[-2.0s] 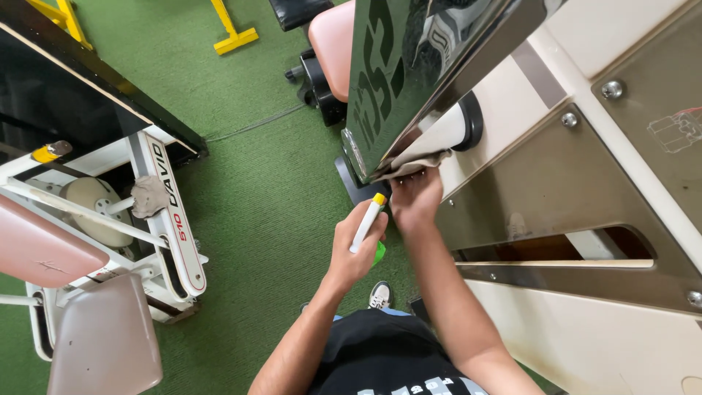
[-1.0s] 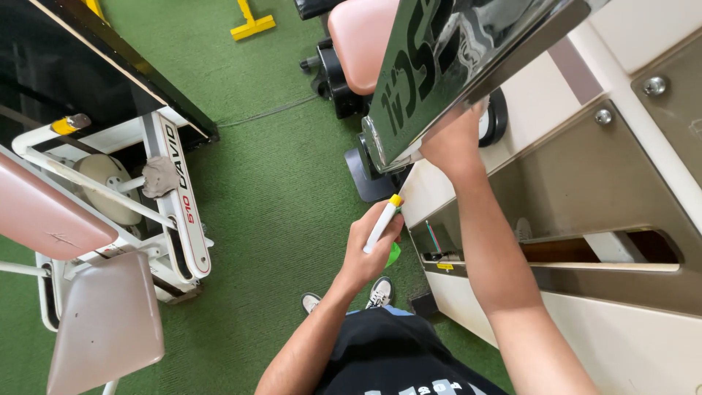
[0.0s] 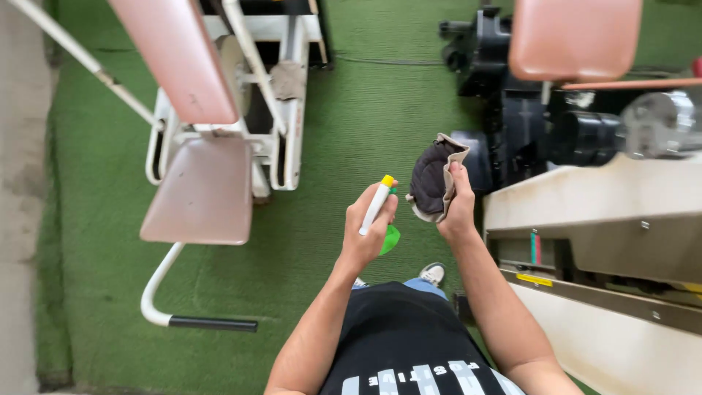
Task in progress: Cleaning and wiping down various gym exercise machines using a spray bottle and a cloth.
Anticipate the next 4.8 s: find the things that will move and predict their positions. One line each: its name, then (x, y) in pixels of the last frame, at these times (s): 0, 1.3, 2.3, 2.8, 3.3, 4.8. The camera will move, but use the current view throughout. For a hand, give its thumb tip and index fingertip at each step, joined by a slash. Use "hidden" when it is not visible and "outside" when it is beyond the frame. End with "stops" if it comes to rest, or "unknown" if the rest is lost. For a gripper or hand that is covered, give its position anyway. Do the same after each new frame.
green spray bottle with white and yellow nozzle: (381, 215) (251, 50) (200, 50) (203, 44) (207, 53) (253, 140)
beige and dark grey cleaning cloth: (434, 178) outside outside outside (237, 29) (280, 93)
left hand: (393, 198)/(395, 185) (253, 32)/(252, 45) (205, 34)/(204, 31) (207, 29)/(204, 27) (204, 38)/(201, 42) (254, 124)/(250, 124)
right hand: (457, 166)/(442, 160) outside (252, 14)/outside (237, 20)/(238, 14) (251, 47)/(241, 42) (286, 98)/(281, 92)

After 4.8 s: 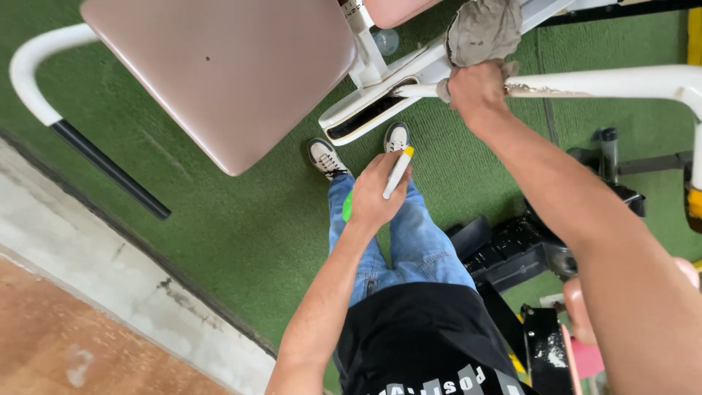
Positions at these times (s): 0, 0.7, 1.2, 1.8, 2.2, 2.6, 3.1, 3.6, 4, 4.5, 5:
green spray bottle with white and yellow nozzle: (381, 184) (389, 165) (363, 168) (325, 178) (323, 171) (321, 175) (335, 172) (359, 164) (366, 160) (364, 158) (356, 165)
beige and dark grey cleaning cloth: (466, 81) (417, 80) (378, 81) (340, 114) (329, 118) (346, 103) (334, 138) (400, 108) (403, 119) (381, 137) (377, 138)
left hand: (407, 170)/(403, 155) (409, 153)/(405, 138) (379, 153)/(373, 141) (332, 168)/(327, 156) (331, 159)/(326, 148) (328, 162)/(324, 153) (344, 160)/(340, 152) (369, 153)/(365, 144) (377, 150)/(372, 143) (374, 147)/(369, 141) (362, 153)/(357, 150)
right hand: (461, 98)/(468, 82) (411, 95)/(409, 81) (379, 96)/(381, 72) (319, 110)/(321, 99) (320, 124)/(327, 112) (330, 106)/(344, 101) (333, 150)/(328, 135) (402, 125)/(403, 102) (419, 100)/(398, 90) (394, 115)/(376, 110) (399, 119)/(381, 114)

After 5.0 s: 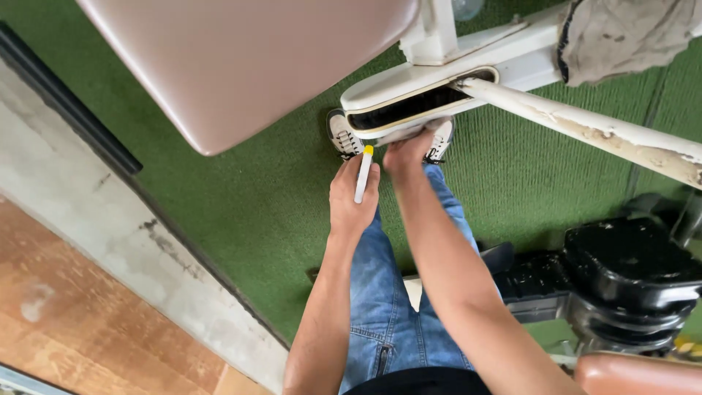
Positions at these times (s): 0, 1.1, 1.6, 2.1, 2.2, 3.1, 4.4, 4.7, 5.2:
green spray bottle with white and yellow nozzle: (361, 180) (282, 197) (178, 193) (147, 206) (143, 208) (54, 125) (6, 38) outside outside
beige and dark grey cleaning cloth: (406, 133) (387, 100) (222, 42) (103, 24) (121, 68) (138, 57) outside outside outside
left hand: (374, 165)/(369, 159) (287, 172)/(291, 170) (178, 170)/(154, 149) (141, 185)/(137, 170) (140, 189)/(133, 175) (38, 96)/(49, 88) outside outside outside
right hand: (441, 117)/(420, 102) (394, 101)/(408, 79) (207, 69)/(212, 16) (104, 50)/(87, 0) (127, 103)/(102, 71) (153, 107)/(124, 84) outside (114, 6)/outside outside

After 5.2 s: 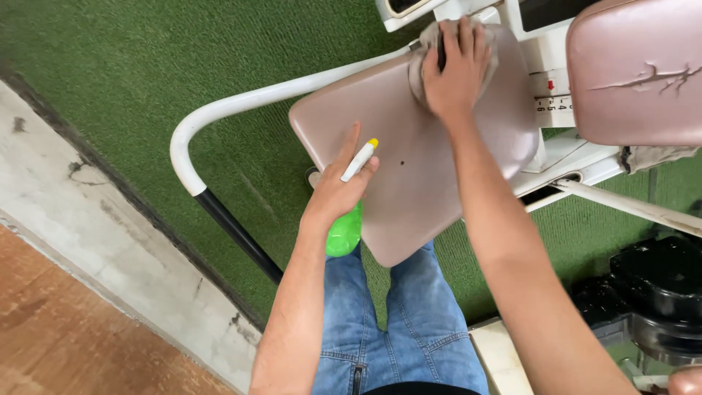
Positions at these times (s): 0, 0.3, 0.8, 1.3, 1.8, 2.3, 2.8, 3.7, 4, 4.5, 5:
green spray bottle with white and yellow nozzle: (350, 200) (407, 181) (442, 157) (456, 157) (458, 153) (465, 158) (484, 195) outside (610, 376) outside outside
beige and dark grey cleaning cloth: (448, 61) (449, 149) (498, 63) (506, 80) (522, 118) (528, 50) (541, 132) (542, 286) (588, 288) outside outside
left hand: (379, 159)/(356, 121) (434, 132)/(403, 98) (473, 107)/(462, 106) (489, 118)/(474, 113) (491, 115)/(474, 111) (496, 129)/(484, 120) (516, 170)/(508, 156) outside/(576, 372) (694, 350)/(649, 330) outside outside
right hand: (430, 54)/(437, 29) (429, 164)/(426, 134) (473, 73)/(484, 35) (484, 82)/(505, 44) (509, 126)/(520, 92) (524, 75)/(515, 38) (538, 153)/(536, 115) (557, 296)/(562, 264) (597, 291)/(601, 259) outside (612, 65)/(594, 28)

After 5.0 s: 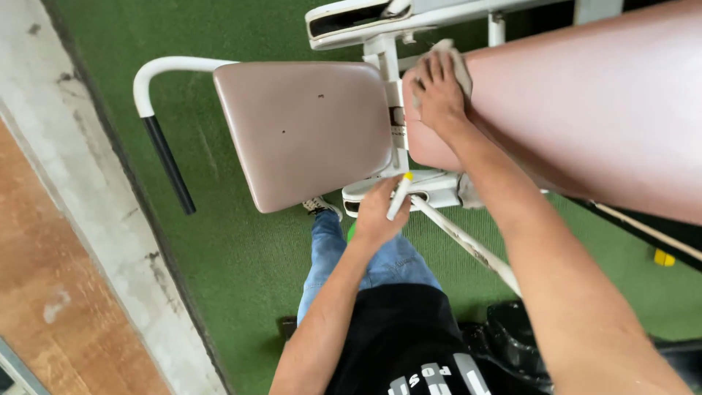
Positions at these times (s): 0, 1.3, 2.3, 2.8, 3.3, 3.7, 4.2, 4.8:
green spray bottle with white and yellow nozzle: (385, 207) (385, 208) (487, 205) (482, 202) (476, 201) (467, 214) (437, 232) (260, 284)
beige and dark grey cleaning cloth: (443, 72) (530, 114) outside (629, 106) (549, 162) (693, 209) (515, 174) (352, 194)
left hand: (406, 200)/(402, 176) (405, 211)/(411, 190) (520, 201)/(525, 175) (517, 189)/(520, 163) (509, 182)/(512, 154) (493, 204)/(501, 181) (462, 223)/(461, 199) (268, 270)/(261, 254)
right hand: (418, 107)/(411, 81) (490, 137)/(495, 102) (696, 131)/outside (578, 135)/(597, 84) (521, 174)/(524, 133) (682, 231)/(649, 190) (496, 187)/(484, 163) (357, 208)/(327, 201)

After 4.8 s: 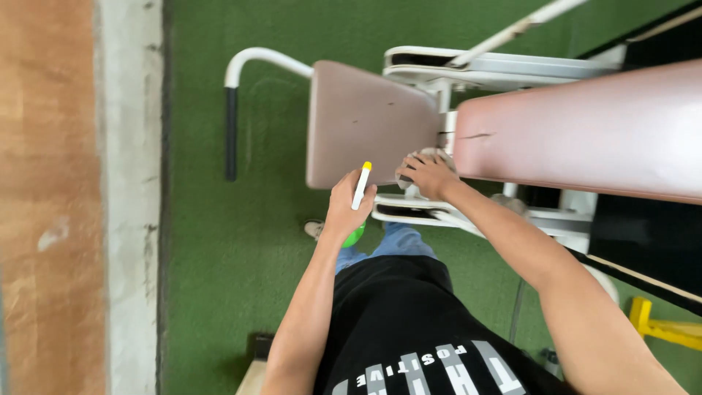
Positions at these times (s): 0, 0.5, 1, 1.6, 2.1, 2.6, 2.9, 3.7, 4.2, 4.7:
green spray bottle with white and yellow nozzle: (358, 201) (200, 238) (145, 173) (114, 87) (144, 92) (178, 101) (179, 111) (187, 119) (186, 110) (171, 56)
beige and dark grey cleaning cloth: (424, 169) (290, 178) (264, 128) (249, 101) (232, 133) (217, 135) (227, 94) (221, 93) (222, 157) (240, 62)
left hand: (372, 187)/(366, 175) (204, 219)/(199, 206) (154, 154)/(151, 141) (130, 71)/(134, 63) (168, 90)/(168, 92) (188, 105)/(196, 96) (185, 113)/(192, 103) (195, 119)/(200, 110) (196, 110)/(202, 103) (181, 58)/(189, 51)
right hand: (425, 182)/(400, 172) (285, 193)/(266, 179) (266, 132)/(256, 113) (246, 95)/(249, 76) (232, 130)/(246, 119) (222, 133)/(237, 130) (218, 88)/(241, 84) (215, 89)/(237, 85) (218, 154)/(240, 154) (232, 59)/(257, 65)

